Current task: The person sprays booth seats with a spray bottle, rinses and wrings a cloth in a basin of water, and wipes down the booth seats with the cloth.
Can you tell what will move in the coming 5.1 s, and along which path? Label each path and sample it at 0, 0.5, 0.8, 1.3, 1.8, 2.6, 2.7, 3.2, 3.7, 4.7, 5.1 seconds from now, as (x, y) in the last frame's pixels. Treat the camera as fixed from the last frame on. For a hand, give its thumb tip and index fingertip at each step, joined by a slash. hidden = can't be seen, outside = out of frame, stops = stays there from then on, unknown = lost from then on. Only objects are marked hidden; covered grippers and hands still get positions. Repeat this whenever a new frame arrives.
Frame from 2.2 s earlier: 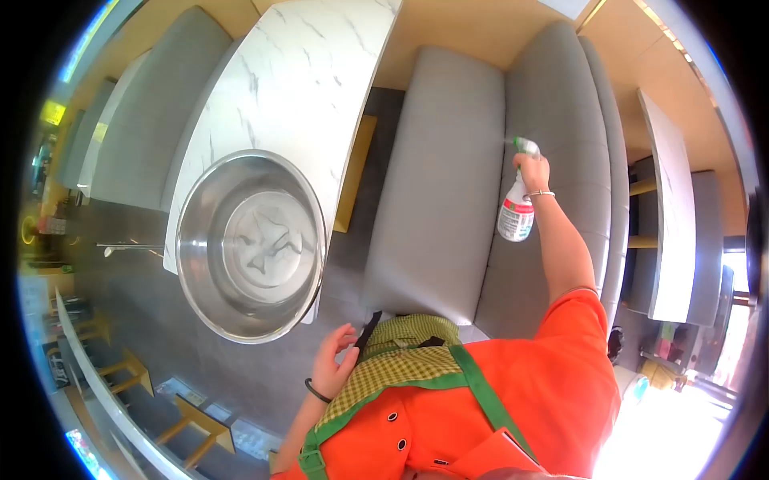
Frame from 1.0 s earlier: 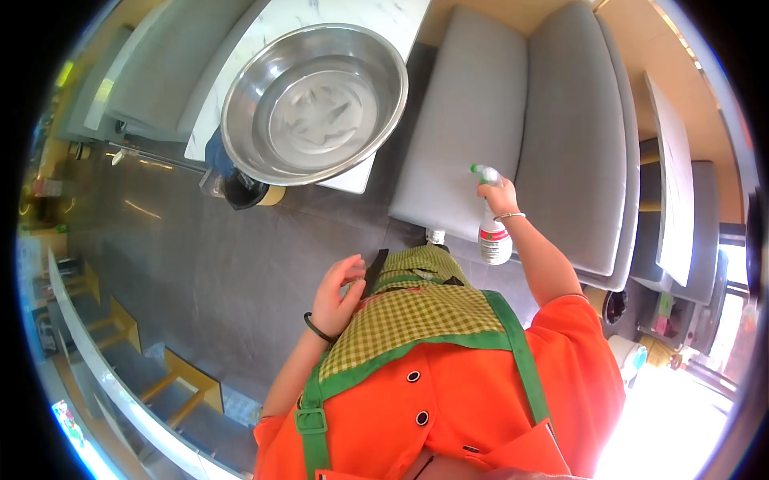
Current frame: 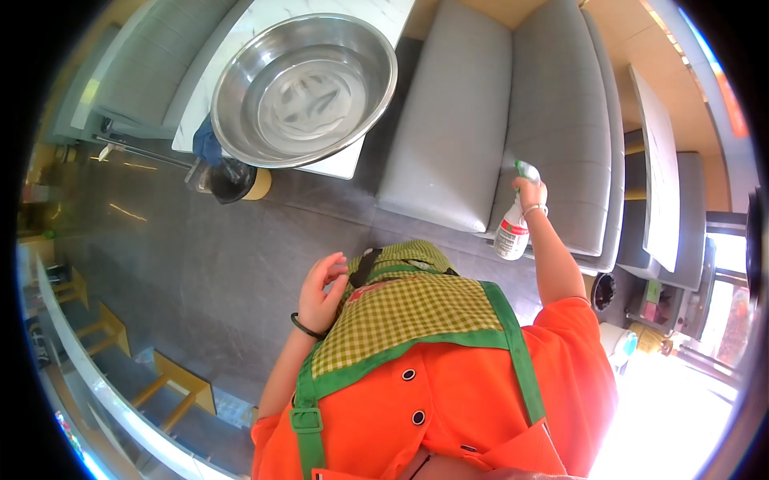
white spray bottle with green nozzle: (515, 221) (518, 268) (536, 254) (536, 230) (517, 192) (546, 159) (545, 150) (574, 91) (568, 53) (553, 19) (538, 24)
right hand: (516, 181)/(519, 180) (522, 234)/(525, 230) (544, 219)/(547, 218) (534, 195)/(544, 202) (569, 239)/(579, 220) (613, 263)/(622, 255) (617, 270)/(627, 264) (614, 295)/(625, 289) (586, 304)/(595, 299) (580, 285)/(590, 285) (580, 288)/(588, 282)

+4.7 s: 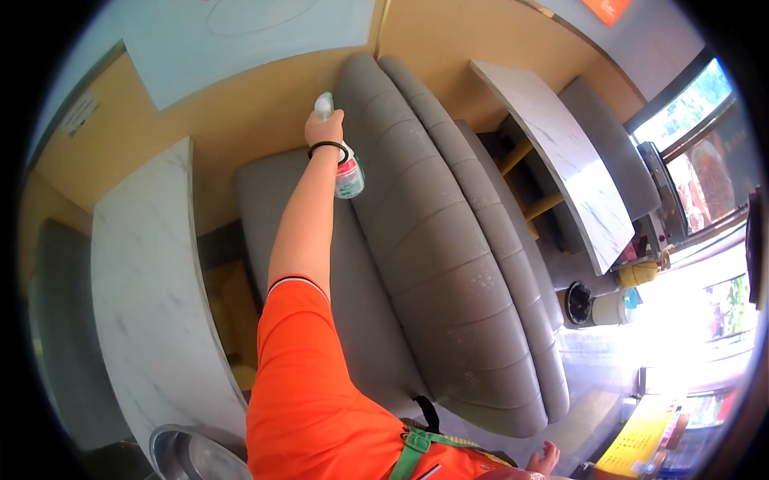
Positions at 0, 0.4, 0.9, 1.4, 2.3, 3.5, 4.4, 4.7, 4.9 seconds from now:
white spray bottle with green nozzle: (341, 156) (327, 187) (321, 238) (355, 281) (387, 350) (360, 333) (424, 440) (465, 470) (483, 474)
left hand: (337, 109)/(330, 114) (319, 142)/(314, 144) (314, 198)/(308, 197) (359, 245)/(352, 242) (390, 318)/(383, 318) (361, 301)/(354, 300) (431, 423)/(423, 417) (483, 459)/(482, 452) (505, 467)/(502, 461)
right hand: (536, 452)/(548, 441) (537, 450)/(544, 438) (531, 450)/(538, 437) (534, 452)/(540, 440) (535, 459)/(541, 448) (532, 463)/(538, 452) outside outside outside

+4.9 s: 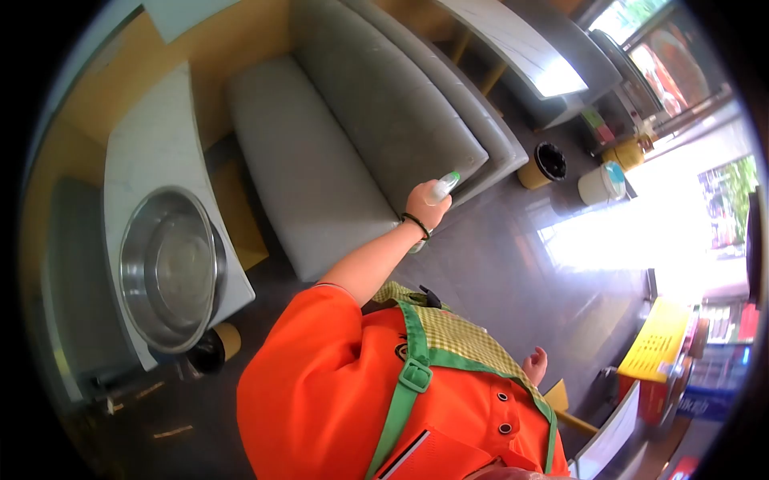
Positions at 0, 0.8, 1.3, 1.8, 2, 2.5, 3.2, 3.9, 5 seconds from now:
white spray bottle with green nozzle: (428, 214) (380, 149) (343, 156) (342, 183) (355, 215) (390, 253) (556, 274) (544, 233) (421, 291)
left hand: (448, 197)/(444, 193) (394, 109)/(390, 110) (346, 121)/(340, 124) (347, 152)/(343, 154) (364, 182)/(360, 184) (405, 225)/(399, 223) (564, 283)/(554, 258) (516, 240)/(507, 225) (366, 456)/(359, 449)
right hand: (528, 360)/(536, 349) (480, 390)/(489, 381) (484, 386)/(493, 377) (496, 364)/(504, 352) (501, 350)/(508, 338) (536, 335)/(540, 322) (553, 298)/(571, 265) (529, 222)/(524, 213) (385, 285)/(385, 275)

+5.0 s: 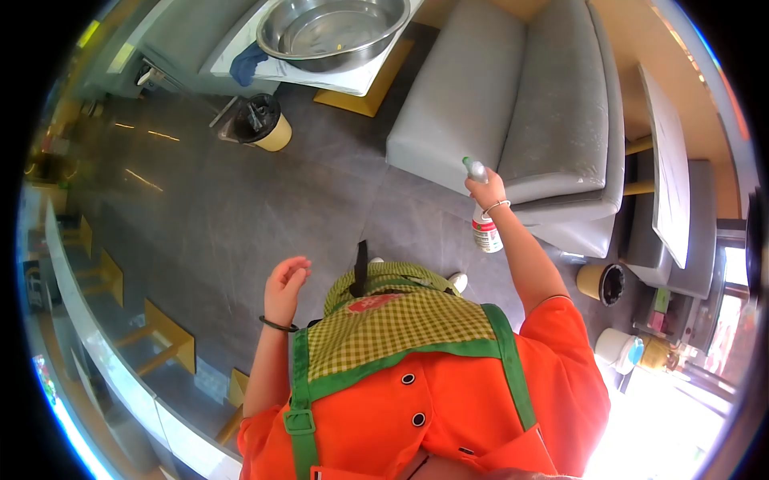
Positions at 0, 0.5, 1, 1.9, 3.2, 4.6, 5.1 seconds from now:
white spray bottle with green nozzle: (483, 214) (487, 213) (611, 277) (653, 250) (667, 137) hidden hidden
left hand: (301, 270)/(303, 260) (323, 263)/(326, 252) (465, 264)/(468, 254) (542, 370)/(541, 361) (593, 316)/(585, 314) unknown
right hand: (468, 179)/(472, 176) (473, 179)/(477, 174) (617, 249)/(616, 248) (658, 226)/(654, 217) (671, 115)/(666, 109) unknown

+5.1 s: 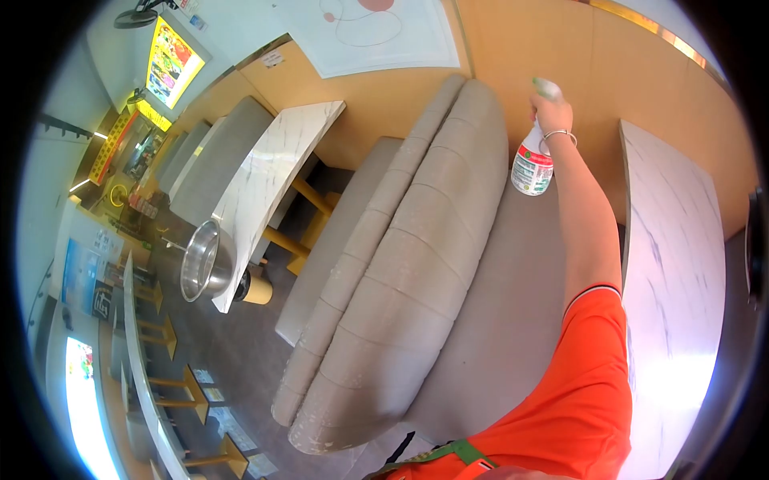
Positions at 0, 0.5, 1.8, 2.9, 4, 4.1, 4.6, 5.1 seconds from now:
white spray bottle with green nozzle: hidden (561, 196) (575, 249) (573, 332) (541, 367) (539, 372) (541, 380) (511, 426)

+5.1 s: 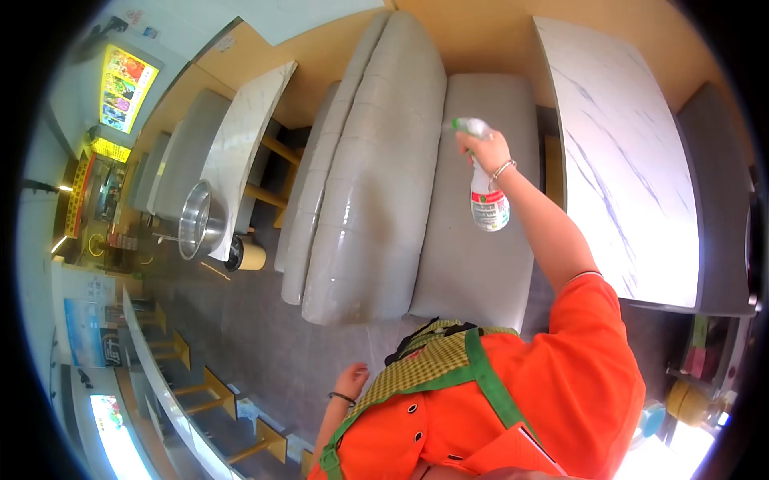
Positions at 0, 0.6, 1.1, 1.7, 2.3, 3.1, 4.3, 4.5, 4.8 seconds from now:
white spray bottle with green nozzle: (485, 187) (435, 317) (410, 266) (453, 294) (454, 329) (431, 345) (435, 386) (434, 390) (424, 391)
left hand: (367, 372)/(365, 366) (446, 309)/(432, 275) (405, 223)/(397, 221) (451, 251)/(441, 249) (460, 293)/(449, 292) (420, 307)/(410, 307) (440, 355)/(430, 358) (436, 359)/(427, 360) (416, 365)/(411, 366)
right hand: (461, 137)/(466, 148) (410, 299)/(429, 267) (576, 324)/(574, 310) (615, 320)/(610, 312) (613, 327)/(608, 321) (609, 330)/(604, 324) unknown

